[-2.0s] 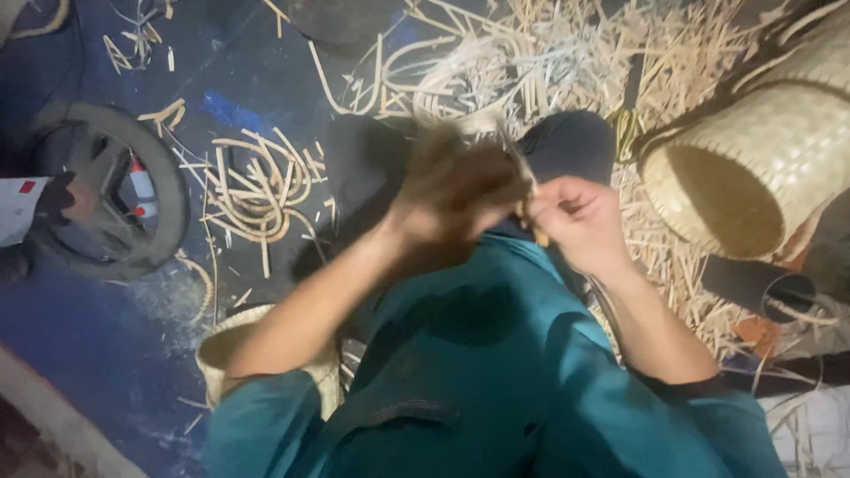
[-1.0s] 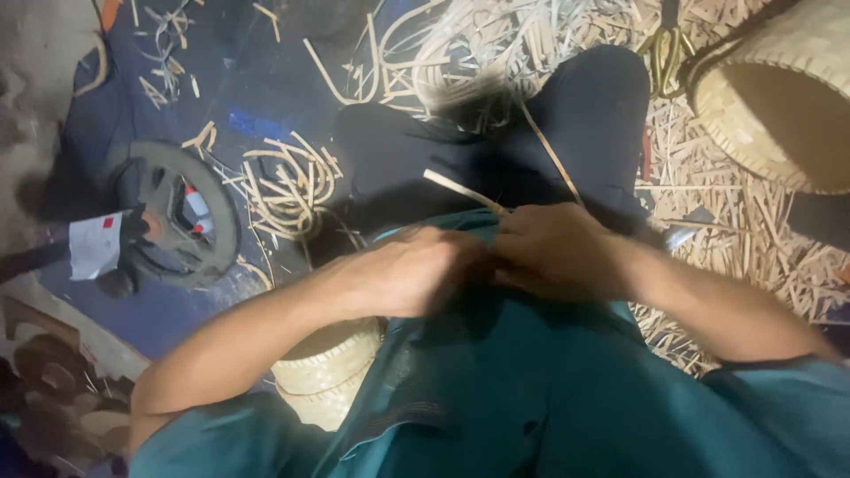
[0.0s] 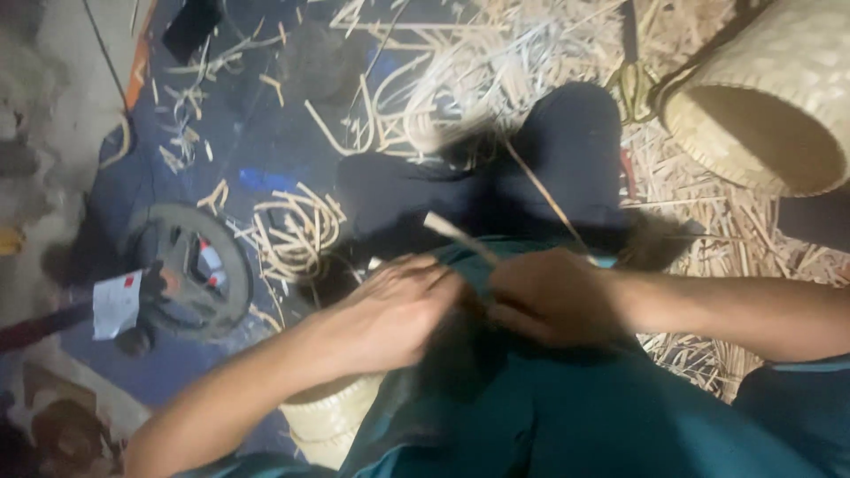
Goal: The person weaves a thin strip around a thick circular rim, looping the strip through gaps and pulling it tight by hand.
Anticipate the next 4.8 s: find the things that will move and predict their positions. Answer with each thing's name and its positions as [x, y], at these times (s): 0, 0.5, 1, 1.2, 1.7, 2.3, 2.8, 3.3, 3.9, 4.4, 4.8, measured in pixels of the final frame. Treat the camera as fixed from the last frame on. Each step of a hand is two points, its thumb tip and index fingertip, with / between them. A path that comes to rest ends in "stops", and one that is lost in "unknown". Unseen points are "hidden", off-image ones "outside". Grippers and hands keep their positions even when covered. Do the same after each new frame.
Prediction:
wrapped curved rattan handle: [475, 285] [505, 328] [501, 213] [514, 201] [521, 242] [487, 199] [480, 210] [490, 208] [506, 206] [440, 102] [354, 76]
left hand: [421, 328]/[446, 296] [445, 377]/[481, 352] [469, 225]/[481, 217] [478, 197]/[494, 186] [489, 242]/[509, 232] [476, 192]/[485, 181] [486, 171]/[489, 206] [496, 172]/[494, 193] [495, 211]/[506, 195] [377, 150]/[374, 122] [335, 144]/[319, 119]
right hand: [495, 321]/[508, 306] [511, 378]/[545, 365] [531, 223]/[530, 220] [534, 197]/[533, 200] [545, 239]/[544, 246] [510, 227]/[509, 224] [473, 240]/[489, 238] [481, 238]/[493, 236] [511, 227]/[528, 226] [636, 78]/[642, 78] [629, 93]/[651, 88]

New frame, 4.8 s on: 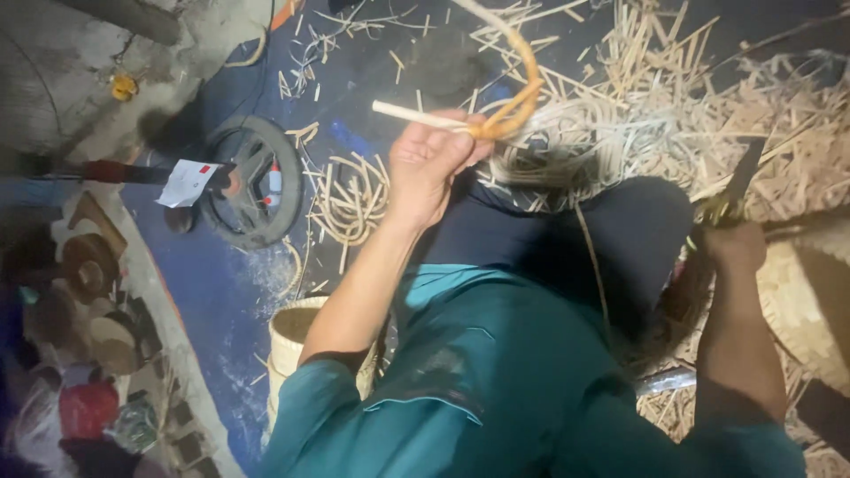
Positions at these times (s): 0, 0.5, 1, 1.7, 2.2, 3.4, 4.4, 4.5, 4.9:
wrapped curved rattan handle: [529, 93] [536, 80] [528, 88] [395, 175] [352, 220] [337, 232] stops
large brass-handled scissors: [730, 199] [596, 217] [543, 184] [681, 186] [745, 182] stops
long thin binding strip: [592, 259] [592, 259] [592, 259] [592, 259] [570, 218] [528, 226] [571, 200] [548, 191] [564, 206]
bare U-shaped rattan piece: hidden hidden hidden hidden hidden hidden [485, 190] [500, 200] [535, 230]
left hand: [465, 140]/[463, 115] [486, 132]/[477, 110] [480, 147]/[472, 128] [357, 177]/[354, 172] [385, 199]/[380, 195] [539, 212]/[537, 226] [508, 185]/[505, 170] [514, 202]/[518, 195] [546, 236]/[556, 227]
right hand: [700, 228]/[721, 234] [605, 238]/[626, 196] [557, 219]/[559, 187] [670, 189]/[699, 197] [585, 246]/[593, 243] [582, 271]/[576, 268] [624, 235]/[620, 236] [611, 225]/[608, 222] [617, 247]/[617, 242]

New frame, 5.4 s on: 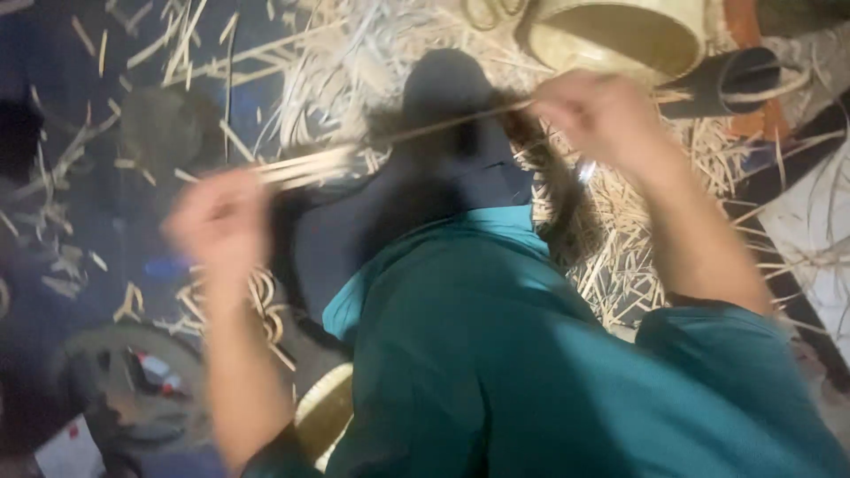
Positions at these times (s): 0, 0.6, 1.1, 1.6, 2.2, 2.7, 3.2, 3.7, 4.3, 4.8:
long thin binding strip: [438, 126] [407, 125] [410, 122] [367, 147] [398, 189] [419, 180] [442, 155] [417, 187] [407, 176] [442, 135]
bare U-shaped rattan piece: [259, 175] outside outside [39, 221] [261, 230] [354, 207] [341, 137] [272, 113] [279, 147] [230, 151]
bare U-shaped rattan piece: [234, 208] [234, 208] [234, 208] [234, 208] [234, 208] [234, 208] [245, 204] [271, 202] [255, 184] [223, 160]
left hand: [258, 187]/[256, 183] outside outside [12, 238]/[15, 243] [255, 228]/[249, 215] [354, 214]/[343, 209] [252, 167]/[253, 167] [247, 170]/[265, 153] [286, 189]/[293, 149] [246, 152]/[230, 141]
right hand: [537, 115]/[538, 105] [750, 70]/[763, 54] [828, 76]/outside [814, 86]/[845, 49] [637, 94]/[646, 31] [409, 196]/[405, 189] [415, 163]/[419, 163] [371, 153]/[369, 147] [388, 170]/[378, 163] [434, 146]/[439, 151]

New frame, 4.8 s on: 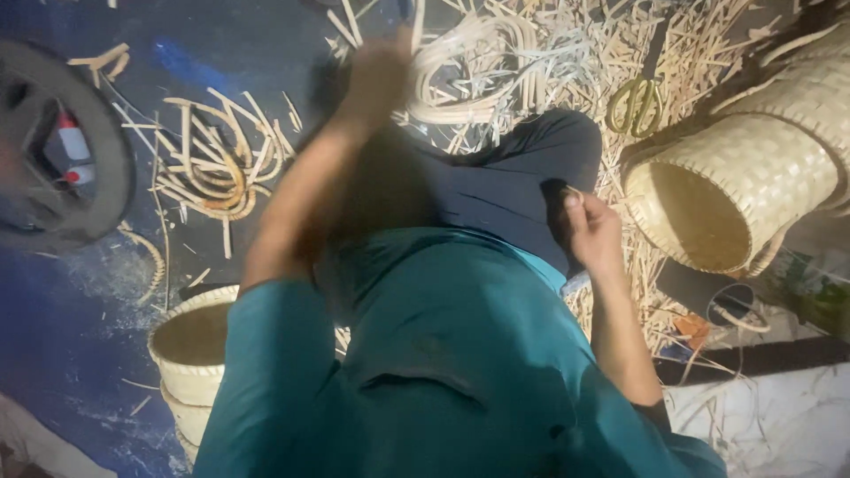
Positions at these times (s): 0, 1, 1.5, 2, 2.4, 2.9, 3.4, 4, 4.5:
long thin binding strip: [574, 193] hidden hidden hidden hidden [578, 243] hidden hidden hidden
bare U-shaped rattan piece: [405, 40] [378, 79] stops
bare U-shaped rattan piece: [392, 40] [399, 70] stops
bundle of bent rattan pieces: [471, 69] [504, 97] [525, 112] [542, 124] [543, 131] [534, 131] [519, 130] [533, 129] [496, 102]
left hand: [408, 51]/[407, 31] [483, 130]/[464, 101] [509, 115]/[522, 112] [527, 112]/[542, 115] [524, 132]/[540, 127] [520, 133]/[539, 125] [531, 152]/[539, 136] [541, 172]/[548, 149] [489, 148]/[493, 118]
right hand: [568, 195]/[559, 200] [502, 143]/[521, 115] [563, 139]/[557, 133] [566, 155]/[563, 145] [575, 158]/[572, 151] [574, 153]/[567, 154] [535, 163]/[538, 163] [541, 177]/[540, 178] [522, 217]/[535, 211]

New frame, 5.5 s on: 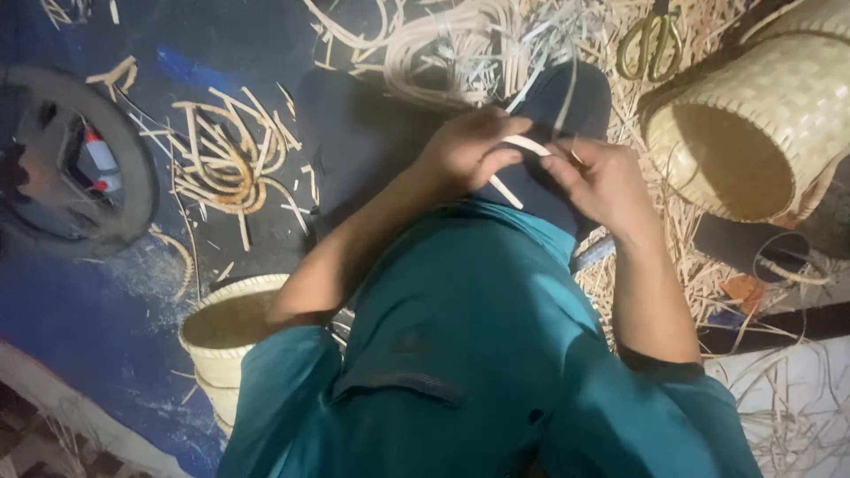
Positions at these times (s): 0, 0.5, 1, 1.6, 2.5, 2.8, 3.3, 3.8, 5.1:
long thin binding strip: hidden [582, 129] [544, 158] [544, 165] [539, 160] [536, 157] [560, 152] [532, 140] [583, 151]
bare U-shaped rattan piece: [507, 142] [508, 146] [504, 158] [504, 159] [512, 163] [502, 160] [529, 138] [518, 128] [510, 156]
left hand: [514, 154]/[520, 127] [524, 156]/[523, 145] [520, 171]/[533, 135] [524, 172]/[522, 171] [520, 176]/[527, 153] [515, 174]/[521, 162] [525, 138]/[521, 134] [514, 133]/[513, 126] [517, 162]/[520, 155]
right hand: [548, 160]/[551, 148] [590, 148]/[588, 139] [557, 169]/[552, 159] [559, 173]/[543, 161] [558, 173]/[540, 157] [556, 175]/[536, 156] [579, 172]/[572, 167] [532, 154]/[528, 156] [536, 134]/[537, 142]

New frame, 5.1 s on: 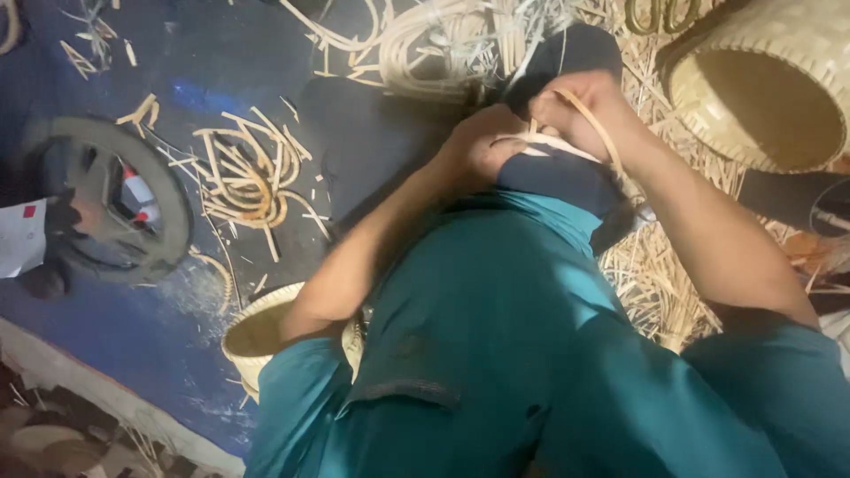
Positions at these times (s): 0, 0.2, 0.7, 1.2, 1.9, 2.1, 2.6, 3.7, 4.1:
long thin binding strip: [591, 122] [600, 132] [649, 133] [512, 146] [618, 150] [625, 156] [642, 155] [580, 185] [631, 169]
bare U-shaped rattan piece: [511, 138] [525, 145] [523, 124] [515, 111] [527, 141] [529, 145] [521, 139] [521, 140] [530, 148]
left hand: [520, 143]/[522, 136] [527, 148]/[530, 147] [514, 121]/[517, 123] [510, 110]/[504, 114] [526, 146]/[538, 140] [523, 149]/[536, 145] [525, 137]/[529, 136] [520, 143]/[520, 138] [528, 154]/[530, 146]
right hand: [537, 111]/[539, 119] [533, 119]/[537, 131] [581, 124]/[557, 131] [522, 151]/[513, 130] [538, 116]/[535, 119] [537, 123]/[532, 131] [536, 131]/[535, 145] [533, 148]/[536, 137] [545, 131]/[545, 127]

